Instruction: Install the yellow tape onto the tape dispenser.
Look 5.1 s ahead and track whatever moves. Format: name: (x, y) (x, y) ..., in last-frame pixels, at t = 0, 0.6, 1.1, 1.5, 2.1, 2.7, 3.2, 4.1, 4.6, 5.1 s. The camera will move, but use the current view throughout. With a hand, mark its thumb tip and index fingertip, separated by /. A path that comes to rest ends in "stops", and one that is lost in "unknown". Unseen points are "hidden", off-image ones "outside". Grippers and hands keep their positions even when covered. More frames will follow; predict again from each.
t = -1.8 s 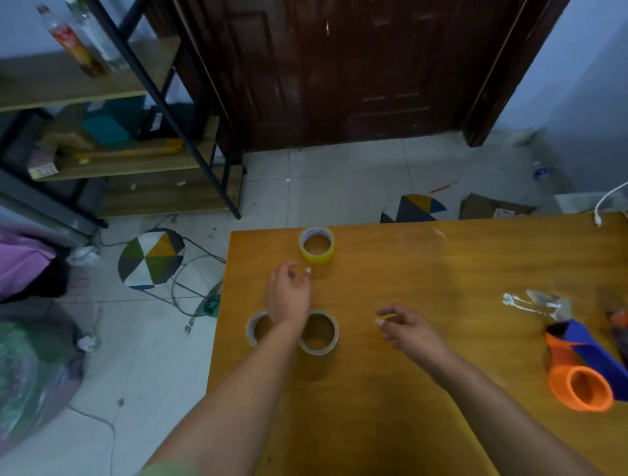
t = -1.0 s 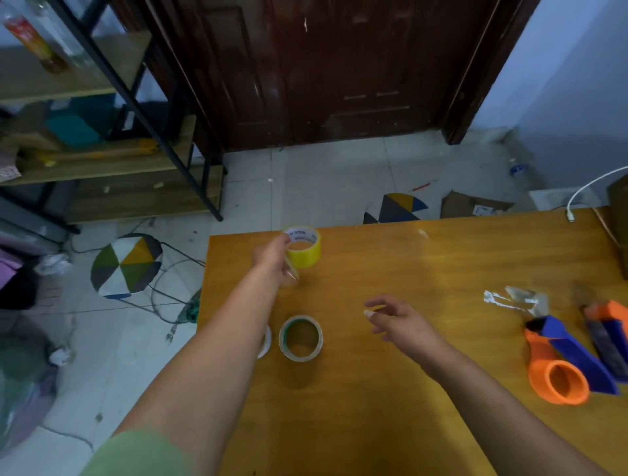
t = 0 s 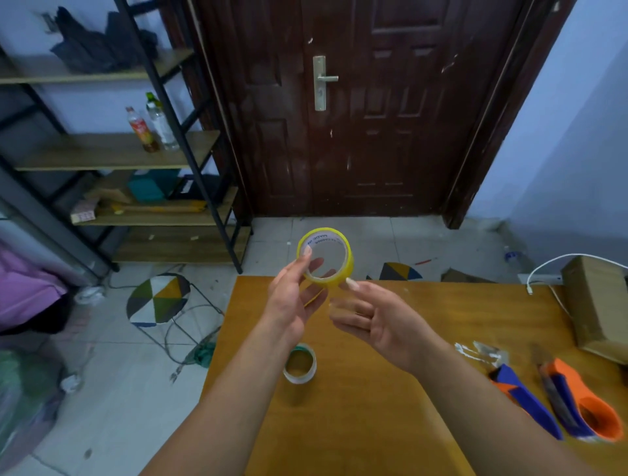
yellow tape roll: (326, 256) (342, 255) (339, 250) (344, 274) (444, 339) (496, 406) (491, 399) (526, 349) (539, 320) (578, 324)
orange and blue tape dispenser: (524, 400) (524, 400) (524, 400) (524, 400) (524, 400) (510, 407) (513, 395) (581, 335) (587, 306) (584, 296)
left hand: (310, 251)/(316, 256) (325, 250)/(335, 255) (335, 256)/(348, 261) (339, 269)/(354, 273) (450, 335)/(449, 331) (505, 403)/(482, 386) (493, 395)/(481, 381) (520, 340)/(528, 324) (534, 309)/(533, 292) (552, 292)/(546, 286)
right hand: (348, 285)/(339, 288) (359, 293)/(361, 305) (352, 320)/(358, 336) (392, 334)/(389, 327) (529, 385)/(535, 372) (527, 428)/(530, 403) (522, 401)/(532, 395) outside/(571, 321) (622, 331)/(590, 296) (620, 305)/(569, 292)

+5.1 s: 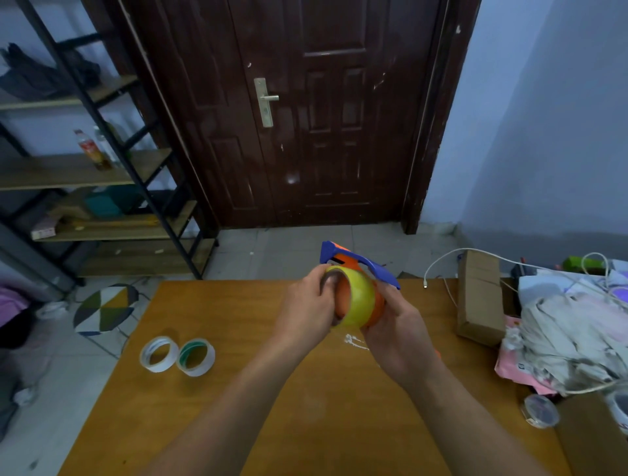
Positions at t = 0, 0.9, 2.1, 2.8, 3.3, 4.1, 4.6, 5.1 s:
yellow tape roll: (351, 297) (354, 293) (384, 315) (374, 332) (376, 339) (369, 348) (380, 357) (351, 368)
orange and blue tape dispenser: (363, 274) (355, 272) (369, 289) (354, 303) (351, 309) (346, 320) (357, 329) (335, 337)
left hand: (332, 271)/(338, 267) (319, 320)/(321, 313) (303, 277)/(306, 282) (296, 272)/(296, 263) (288, 287)/(289, 275) (275, 284)/(266, 277) (248, 274)/(246, 266) (255, 259)/(263, 252)
right hand: (376, 278)/(352, 271) (380, 273)/(359, 267) (404, 295)/(370, 289) (390, 309)/(346, 307) unknown

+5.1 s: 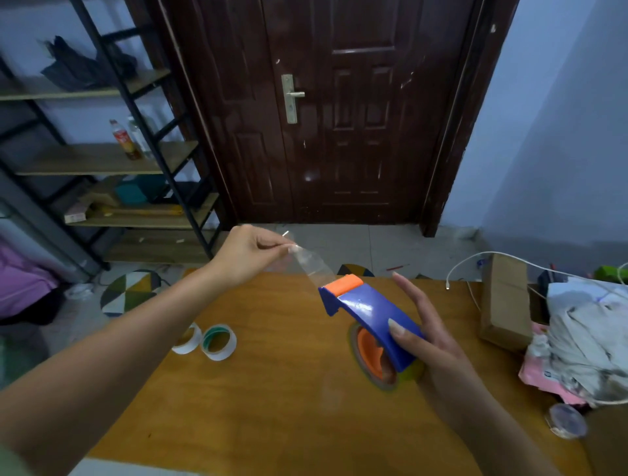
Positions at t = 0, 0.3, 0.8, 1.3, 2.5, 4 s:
yellow tape roll: (383, 357) (365, 373) (364, 382) (374, 376) (395, 384) hidden
orange and blue tape dispenser: (372, 324) (360, 330) (361, 332) (373, 325) (382, 332) (394, 361)
left hand: (289, 248)/(296, 241) (304, 223)/(306, 218) (338, 209)/(335, 201) (363, 240)/(368, 233) (387, 377)/(396, 369) (373, 377)/(375, 378)
right hand: (383, 333)/(395, 279) (357, 346)/(386, 292) (355, 345)/(393, 294) (370, 333)/(409, 293) (389, 342)/(405, 309) (378, 376)/(388, 340)

